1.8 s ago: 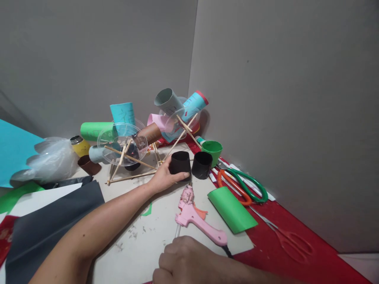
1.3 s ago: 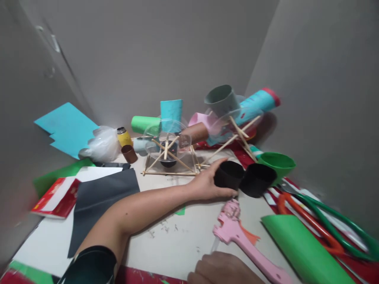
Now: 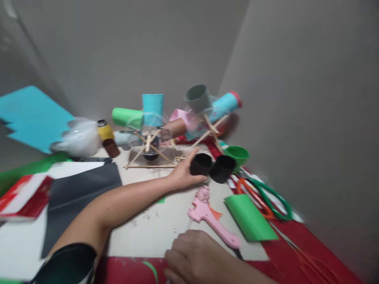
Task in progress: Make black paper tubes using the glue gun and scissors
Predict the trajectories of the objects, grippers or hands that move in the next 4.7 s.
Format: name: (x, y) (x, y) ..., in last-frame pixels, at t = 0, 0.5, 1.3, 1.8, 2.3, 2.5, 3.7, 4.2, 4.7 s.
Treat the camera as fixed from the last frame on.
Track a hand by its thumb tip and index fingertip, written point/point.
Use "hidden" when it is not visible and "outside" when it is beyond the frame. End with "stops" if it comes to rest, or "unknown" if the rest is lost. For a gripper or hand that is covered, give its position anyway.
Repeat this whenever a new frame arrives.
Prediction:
folded black paper sheet: (80, 193) (80, 193) (88, 203) (89, 203) (109, 205) (118, 234) (115, 249) (98, 266) (121, 273)
left hand: (208, 179)/(200, 148) (203, 186)/(191, 146) (46, 216)/(40, 205) (45, 214)/(49, 198) (44, 240)/(47, 216) (49, 249)/(54, 224) (59, 273)/(62, 244) unknown

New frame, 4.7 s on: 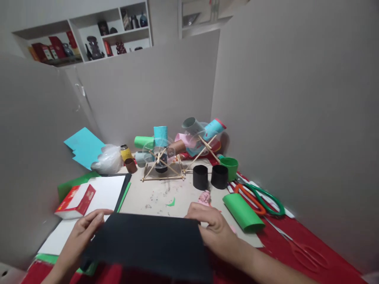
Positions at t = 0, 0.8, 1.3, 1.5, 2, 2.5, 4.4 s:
folded black paper sheet: (148, 245) (158, 232) (163, 237) (160, 236) (150, 235) (160, 244) (167, 236)
left hand: (108, 217)/(110, 214) (135, 215)/(138, 210) (136, 217)/(140, 218) (134, 216)/(137, 217) (131, 213)/(132, 216) (137, 221)/(137, 229) (134, 202)/(141, 197)
right hand: (184, 221)/(186, 234) (182, 220)/(175, 218) (178, 218)/(176, 217) (186, 221)/(185, 223) (181, 221)/(169, 219) (176, 217)/(172, 227) (175, 216)/(191, 231)

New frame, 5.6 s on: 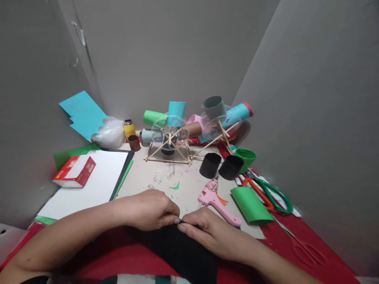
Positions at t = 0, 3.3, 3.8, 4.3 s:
folded black paper sheet: (185, 248) (87, 161) (93, 157) (93, 157)
left hand: (177, 222)/(169, 229) (82, 167)/(81, 167) (79, 177)/(85, 172) (117, 183)/(114, 187)

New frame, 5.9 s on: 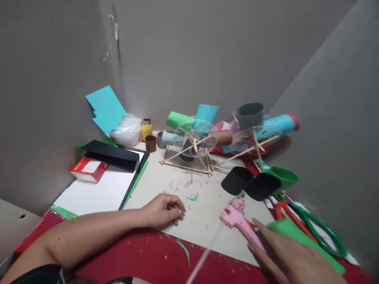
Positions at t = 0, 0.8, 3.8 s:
black paper tube: (237, 181) (237, 181) (200, 211)
pink glue gun: (240, 221) (367, 227) (260, 221)
left hand: (184, 216)/(184, 216) (186, 213)/(185, 214) (119, 168)/(132, 157)
right hand: (252, 243)/(248, 224) (355, 246)/(346, 253) (227, 222)/(230, 218)

